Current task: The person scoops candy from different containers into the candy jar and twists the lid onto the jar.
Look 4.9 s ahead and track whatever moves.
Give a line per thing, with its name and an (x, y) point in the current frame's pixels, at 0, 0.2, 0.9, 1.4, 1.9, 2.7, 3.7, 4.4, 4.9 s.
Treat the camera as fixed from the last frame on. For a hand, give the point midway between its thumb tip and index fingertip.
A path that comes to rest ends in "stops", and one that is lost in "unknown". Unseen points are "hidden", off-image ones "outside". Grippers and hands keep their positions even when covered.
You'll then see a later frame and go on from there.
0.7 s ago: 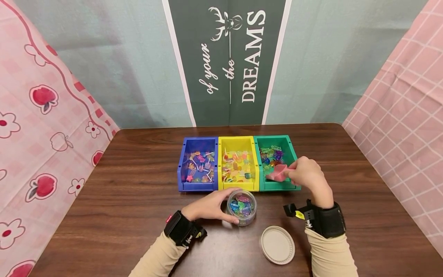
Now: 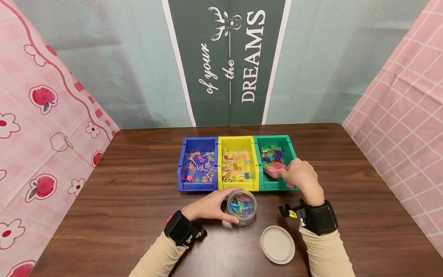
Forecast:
pink plastic scoop: (278, 170) (278, 167) (275, 164) (275, 164) (276, 161) (280, 159) (284, 160) (280, 177) (273, 188)
scoopful of yellow and green candy: hidden hidden (268, 162) (268, 162) (267, 158) (270, 155) (272, 157) (264, 178) (259, 193)
right hand: (289, 180) (289, 180) (283, 176) (284, 175) (288, 170) (294, 169) (301, 173) (301, 188) (293, 196)

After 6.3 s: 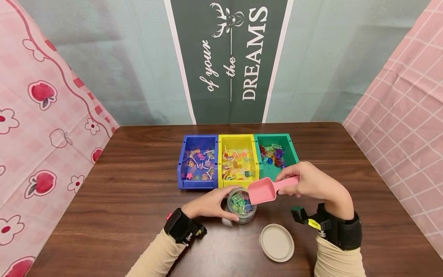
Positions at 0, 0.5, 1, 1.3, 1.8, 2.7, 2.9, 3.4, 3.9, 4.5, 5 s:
pink plastic scoop: (267, 190) (272, 186) (289, 185) (291, 178) (286, 171) (282, 169) (282, 167) (280, 163) (279, 163) (280, 161) (280, 159)
right hand: (283, 192) (290, 191) (307, 191) (307, 181) (303, 177) (295, 175) (295, 177) (288, 175) (286, 176) (290, 174) (292, 168)

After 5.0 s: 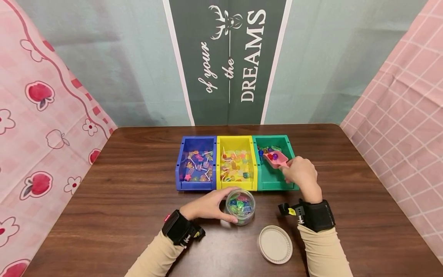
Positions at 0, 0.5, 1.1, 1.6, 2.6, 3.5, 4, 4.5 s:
pink plastic scoop: (278, 160) (279, 158) (281, 159) (278, 168) (265, 192) (264, 191) (270, 187) (278, 178)
scoopful of red and purple candy: (273, 156) (273, 154) (272, 154) (267, 165) (254, 196) (235, 200) stops
right hand: (291, 169) (292, 168) (296, 169) (297, 178) (282, 199) (280, 196) (286, 193) (296, 186)

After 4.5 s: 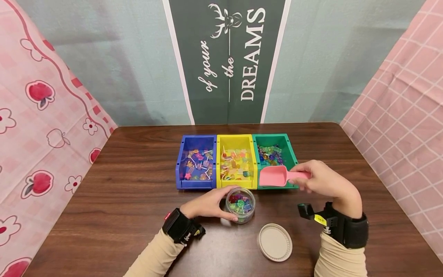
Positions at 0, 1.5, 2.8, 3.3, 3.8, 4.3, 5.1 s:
pink plastic scoop: (278, 176) (275, 171) (269, 164) (269, 162) (269, 161) (270, 160) (272, 159)
right hand: (295, 184) (286, 179) (279, 174) (278, 171) (278, 171) (280, 170) (283, 166)

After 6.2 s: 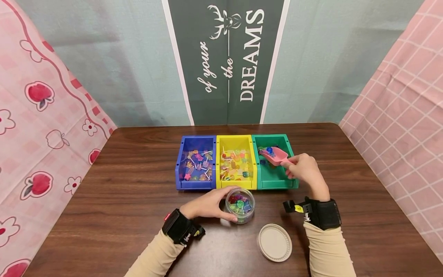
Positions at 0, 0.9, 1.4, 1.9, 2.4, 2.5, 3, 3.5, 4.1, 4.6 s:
pink plastic scoop: (277, 157) (281, 160) (281, 164) (278, 170) (272, 180) (270, 182) (266, 191) stops
scoopful of blue candy: (270, 152) (271, 155) (269, 160) (266, 167) (258, 180) (257, 182) (254, 194) (252, 195) (240, 205) (240, 205)
right hand: (289, 165) (297, 170) (298, 174) (296, 180) (289, 188) (287, 190) (284, 198) (282, 194) stops

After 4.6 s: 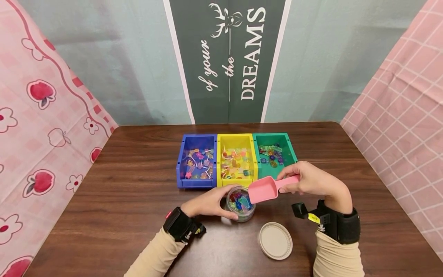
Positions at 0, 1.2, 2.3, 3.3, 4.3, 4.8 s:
pink plastic scoop: (267, 189) (283, 165) (273, 165) (270, 159) (274, 156) (277, 156)
right hand: (283, 191) (301, 170) (287, 166) (279, 168) (287, 164) (292, 165)

